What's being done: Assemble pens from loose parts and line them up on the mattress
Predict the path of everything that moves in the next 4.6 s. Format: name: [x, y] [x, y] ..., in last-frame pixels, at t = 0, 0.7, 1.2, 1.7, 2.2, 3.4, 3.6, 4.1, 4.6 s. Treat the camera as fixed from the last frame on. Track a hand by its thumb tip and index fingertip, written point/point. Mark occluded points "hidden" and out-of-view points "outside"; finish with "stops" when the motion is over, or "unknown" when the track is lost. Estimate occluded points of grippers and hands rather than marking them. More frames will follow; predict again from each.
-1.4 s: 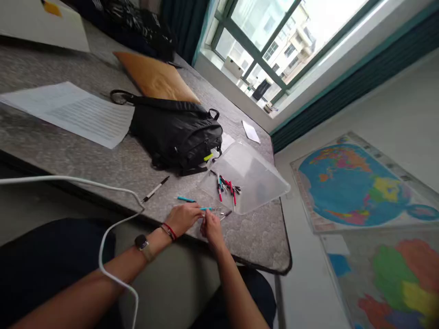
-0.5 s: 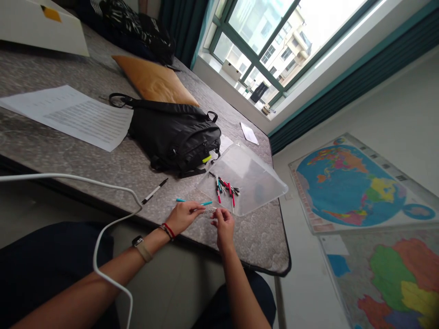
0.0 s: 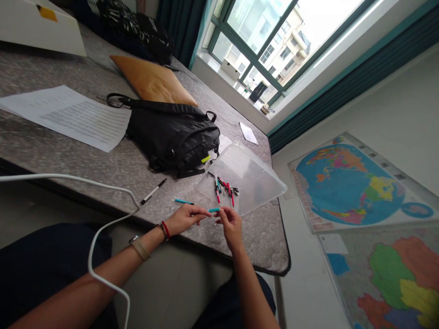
teal pen barrel: [214, 210] [202, 208] [204, 219] [206, 223] [203, 245] outside outside [212, 306] [217, 214]
black pen grip with refill: [225, 216] [225, 216] [227, 217] [242, 220] [262, 253] outside outside [250, 320] [239, 210]
left hand: [206, 217]/[211, 216] [203, 213]/[205, 212] [204, 223]/[204, 223] [206, 227]/[207, 225] [206, 252]/[205, 244] outside outside [213, 326]/[209, 301] [218, 219]/[218, 214]

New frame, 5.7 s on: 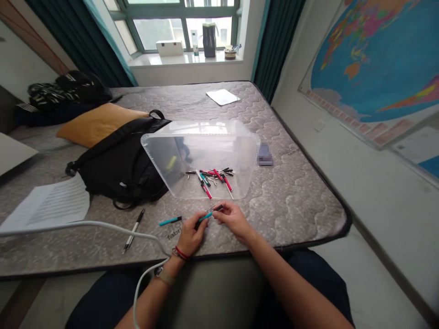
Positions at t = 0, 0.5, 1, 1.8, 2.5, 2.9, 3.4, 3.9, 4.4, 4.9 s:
black pen grip with refill: [218, 209] [215, 210] [221, 213] [220, 215] [219, 216] [220, 216] [219, 215] [219, 213] [221, 214] [209, 211]
left hand: [207, 221]/[209, 217] [205, 225]/[207, 219] [209, 228]/[210, 220] [210, 228]/[210, 220] [210, 229]/[210, 222] [210, 229]/[211, 223] [210, 229]/[210, 223] [209, 229]/[211, 224] [210, 229]/[213, 224] [206, 227]/[207, 221]
right hand: [214, 214]/[213, 211] [221, 212]/[217, 198] [226, 217]/[221, 209] [223, 217]/[221, 213] [221, 215]/[220, 212] [221, 216]/[221, 214] [219, 220]/[216, 213] [219, 219]/[214, 214] [220, 216]/[215, 215] [223, 211]/[223, 205]

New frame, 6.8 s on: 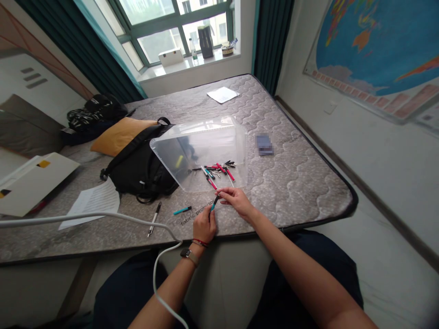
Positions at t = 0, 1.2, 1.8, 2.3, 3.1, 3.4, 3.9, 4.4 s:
silver pen tip: [218, 194] [219, 197] [220, 195] [219, 197] [219, 196] [222, 199] stops

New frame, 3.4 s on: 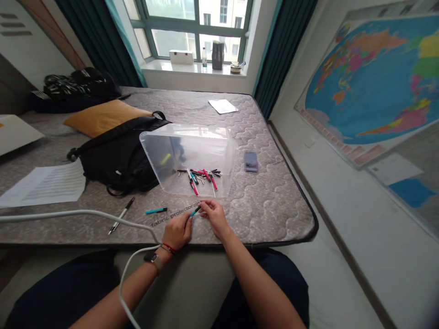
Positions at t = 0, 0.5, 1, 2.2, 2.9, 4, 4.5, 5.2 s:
silver pen tip: [201, 206] [204, 203] [204, 207] [203, 206] [202, 205] [206, 205] [210, 207] [210, 206]
right hand: [202, 203]/[201, 201] [208, 202]/[203, 200] [205, 204]/[202, 202] [205, 202]/[202, 204] [204, 204]/[201, 202] [207, 203]/[207, 205] [209, 206]/[211, 211] [210, 202]/[212, 211]

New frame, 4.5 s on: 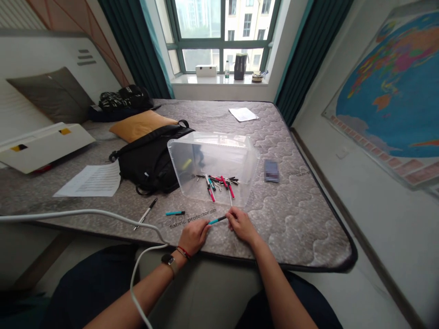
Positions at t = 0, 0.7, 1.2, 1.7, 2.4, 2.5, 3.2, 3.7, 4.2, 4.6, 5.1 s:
teal pen barrel: [213, 222] [212, 221] [216, 218] [216, 223] [224, 218] [224, 219] [226, 215] [223, 221] stops
black pen grip with refill: [222, 218] [222, 217] [225, 214] [224, 211] [230, 206] [230, 206] [233, 203] [228, 206] stops
silver pen tip: [227, 216] [227, 215] [230, 212] [227, 205] [232, 200] [232, 200] [236, 199] [230, 200] stops
left hand: [209, 226]/[210, 224] [209, 227]/[209, 223] [206, 226]/[207, 225] [213, 234]/[211, 231] [220, 231]/[219, 237] [220, 231]/[220, 236] [222, 227]/[221, 233] [220, 183]/[220, 183] [223, 180]/[223, 182] [221, 184]/[222, 183] [222, 184]/[220, 184]
right hand: [226, 214]/[228, 220] [228, 210]/[229, 220] [230, 206]/[230, 214] [221, 211]/[220, 213] [229, 205]/[225, 210] [229, 205]/[226, 210] [233, 203]/[228, 207] [227, 204]/[222, 210] stops

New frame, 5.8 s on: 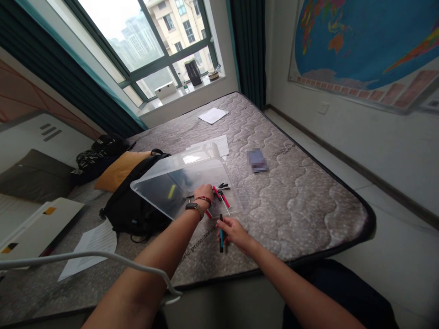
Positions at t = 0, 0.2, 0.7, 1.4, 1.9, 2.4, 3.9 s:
teal pen barrel: [222, 239] [221, 239] [221, 238] [220, 231] [219, 229] [218, 229] [205, 234]
black pen grip with refill: [221, 219] [221, 220] [221, 220] [226, 215] [227, 216] [228, 216] [220, 233]
silver pen tip: [221, 213] [221, 213] [221, 213] [228, 209] [230, 210] [232, 211] hidden
silver pen clicker cap: hidden hidden hidden [207, 234] [207, 235] [208, 237] [196, 233]
left hand: [213, 191]/[210, 193] [213, 191]/[211, 194] [214, 196]/[212, 196] [205, 242]/[204, 242] [207, 244]/[207, 242] [210, 241]/[209, 240] [195, 235]/[194, 229]
right hand: [218, 221]/[218, 227] [218, 221]/[218, 227] [218, 221]/[217, 227] [222, 217]/[219, 221] [223, 216]/[220, 218] [224, 217]/[223, 214] [214, 236]/[213, 235]

